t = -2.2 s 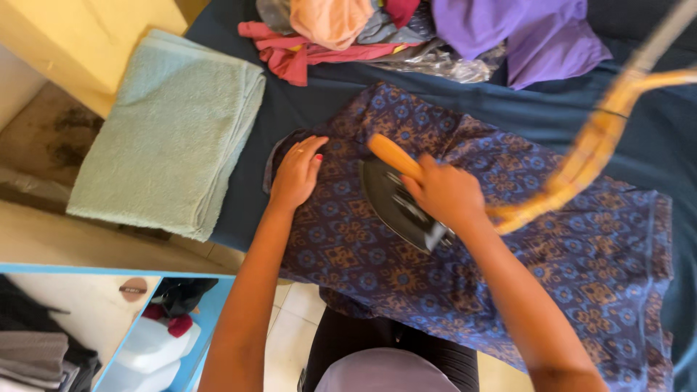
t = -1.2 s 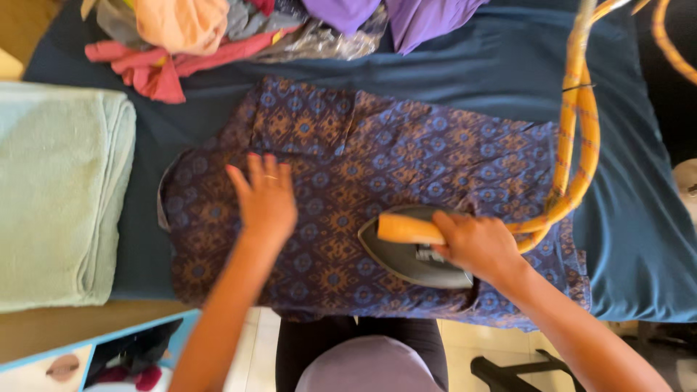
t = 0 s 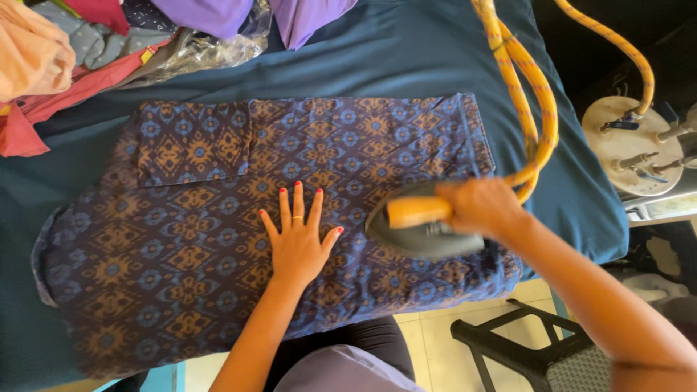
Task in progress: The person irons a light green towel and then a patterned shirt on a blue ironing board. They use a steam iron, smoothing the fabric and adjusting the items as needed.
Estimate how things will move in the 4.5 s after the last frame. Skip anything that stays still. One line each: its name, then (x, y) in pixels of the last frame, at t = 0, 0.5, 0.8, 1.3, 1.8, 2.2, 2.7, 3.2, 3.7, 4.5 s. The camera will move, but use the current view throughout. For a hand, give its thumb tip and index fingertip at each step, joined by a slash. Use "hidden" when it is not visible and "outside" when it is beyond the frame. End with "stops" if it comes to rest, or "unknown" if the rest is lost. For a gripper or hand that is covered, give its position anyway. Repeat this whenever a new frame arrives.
steam iron with orange handle: (427, 221) (467, 83) (476, 64) stops
navy patterned shirt: (283, 223) (283, 223) (283, 223) (305, 217) (309, 234) (295, 255) (302, 201) (285, 178) (303, 199) (308, 183)
left hand: (341, 228)/(318, 190) (334, 229)/(314, 191) (336, 228)/(317, 190) (235, 120)/(231, 89) (174, 152)/(174, 127) (110, 195)/(121, 186) unknown
right hand: (446, 213)/(442, 197) (474, 65)/(484, 53) (485, 42)/(504, 16) (411, 115)/(412, 94) (462, 132)/(468, 115) (458, 174)/(457, 143) (503, 196)/(498, 185) (466, 89)/(467, 60) (439, 117)/(441, 99) (443, 32)/(450, 15)

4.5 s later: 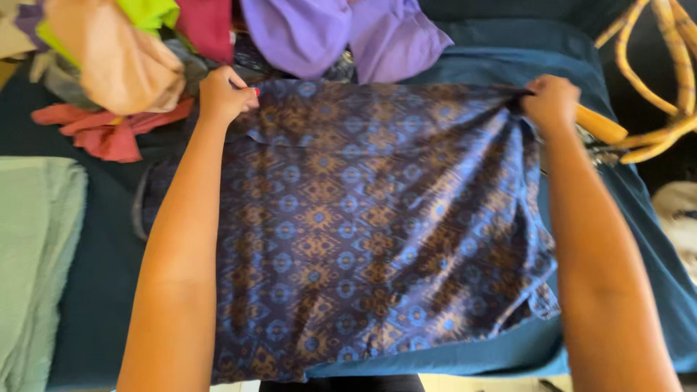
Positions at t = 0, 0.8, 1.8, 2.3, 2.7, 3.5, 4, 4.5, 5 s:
steam iron with orange handle: (590, 136) (590, 136) (590, 136) (590, 136) (590, 136) (621, 140) (504, 251) (509, 317) (467, 247)
navy patterned shirt: (365, 223) (324, 227) (356, 227) (350, 233) (356, 240) (343, 234) stops
left hand: (271, 87)/(248, 73) (159, 300)/(129, 304) (191, 341)/(168, 323) (189, 330)/(156, 312) (384, 268)/(366, 225) (402, 266)/(397, 223) (394, 271)/(383, 224) (334, 282)/(324, 238) (189, 253)/(145, 232)
right hand: (517, 96)/(525, 81) (542, 290)/(556, 303) (569, 303)/(588, 297) (493, 263)/(499, 232) (528, 130)/(536, 106) (614, 114)/(642, 117) (500, 232)/(527, 225) (536, 327)/(524, 292) (477, 221)/(505, 217)

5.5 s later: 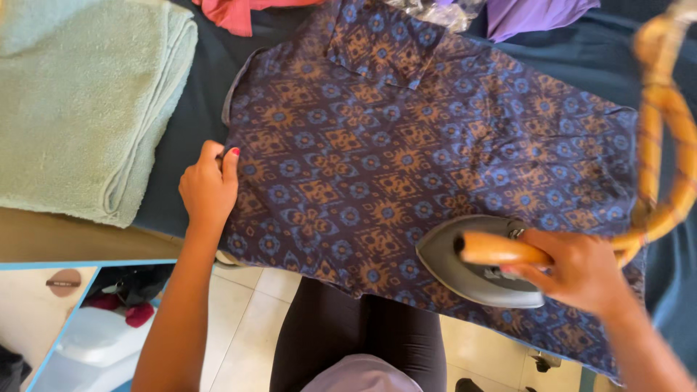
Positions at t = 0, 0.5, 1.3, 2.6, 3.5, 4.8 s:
steam iron with orange handle: (485, 259) (440, 250) (299, 166) (345, 123) (340, 206) (495, 296)
left hand: (236, 151)/(222, 157) (242, 152)/(227, 157) (194, 131)/(198, 140) (235, 151)/(224, 140) (233, 150)/(226, 144) (231, 147)/(243, 142)
right hand: (500, 270)/(520, 249) (456, 267)/(466, 239) (276, 151)/(305, 133) (331, 102)/(355, 81) (328, 201)/(343, 176) (524, 321)/(526, 290)

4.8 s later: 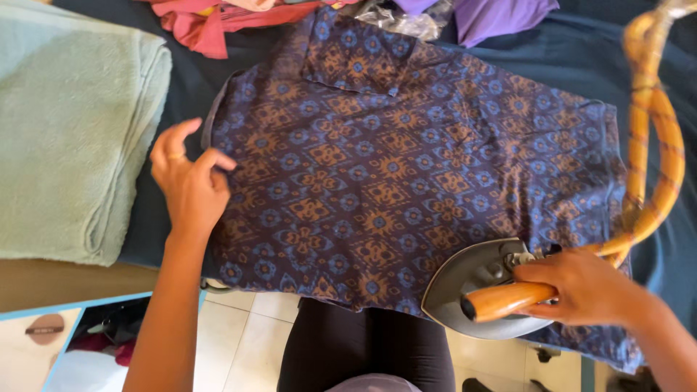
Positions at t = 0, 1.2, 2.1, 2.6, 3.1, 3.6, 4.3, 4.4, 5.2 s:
steam iron with orange handle: (488, 292) (304, 215) (351, 150) (308, 129) (396, 261) (466, 187) (452, 137) (448, 117) (485, 249)
left hand: (213, 170)/(226, 164) (238, 164)/(226, 131) (221, 150)/(224, 125) (221, 161)/(247, 141) (209, 168)/(235, 145) (380, 159)/(361, 117) (384, 179)/(368, 140) (385, 178)/(370, 139) (400, 173)/(376, 138)
right hand: (518, 313)/(516, 283) (293, 197)/(312, 174) (343, 139)/(352, 115) (295, 99)/(325, 93) (401, 256)/(415, 233) (476, 167)/(506, 161) (458, 112)/(479, 100) (457, 93)/(481, 89) (500, 236)/(522, 223)

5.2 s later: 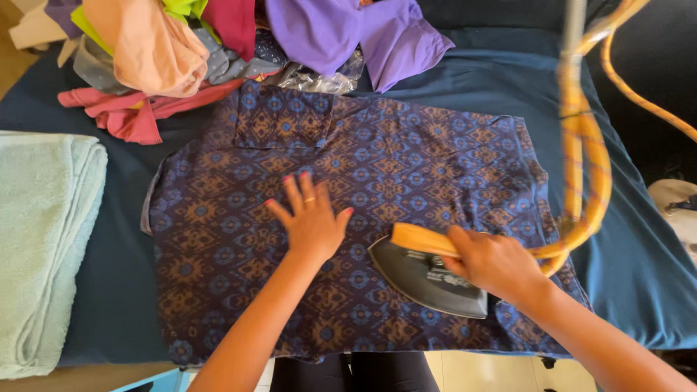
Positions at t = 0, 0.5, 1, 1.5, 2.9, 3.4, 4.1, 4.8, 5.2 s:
steam iron with orange handle: (431, 270) (468, 143) (490, 231) (499, 157) (491, 280) (456, 233) (331, 246) (324, 295) (248, 288)
left hand: (346, 212)/(318, 184) (360, 214)/(342, 179) (358, 217)/(340, 182) (355, 219)/(340, 184) (348, 234)/(345, 198) (203, 243)/(186, 210) (172, 225)/(125, 205) (168, 245)/(157, 260) (141, 239)/(141, 249)
right hand: (441, 255)/(458, 239) (476, 111)/(496, 111) (501, 216)/(519, 208) (512, 137)/(529, 127) (519, 284)/(504, 254) (468, 215)/(493, 213) (341, 231)/(346, 211) (332, 298)/(334, 271) (246, 278)/(257, 253)

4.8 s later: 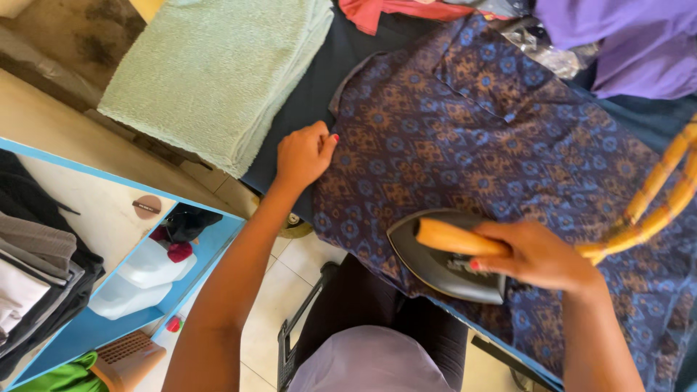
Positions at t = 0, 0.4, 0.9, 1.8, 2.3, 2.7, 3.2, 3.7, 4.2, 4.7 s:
steam iron with orange handle: (452, 256) (399, 212) (430, 248) (458, 161) (438, 115) (400, 170) (426, 242) (466, 249) (551, 166) (528, 317)
left hand: (336, 136)/(322, 143) (323, 120)/(317, 127) (350, 136)/(320, 127) (345, 120)/(329, 127) (341, 113)/(327, 121) (340, 113)/(327, 121) (345, 126)/(327, 129) (415, 147)/(405, 107) (418, 164)/(404, 122) (435, 178)/(410, 130)
right hand: (463, 264)/(469, 242) (405, 205)/(418, 189) (452, 253)/(439, 218) (473, 151)/(481, 133) (455, 96)/(468, 82) (407, 155)/(421, 138) (445, 238)/(434, 207) (486, 246)/(502, 233) (581, 152)/(597, 145) (553, 342)/(540, 295)

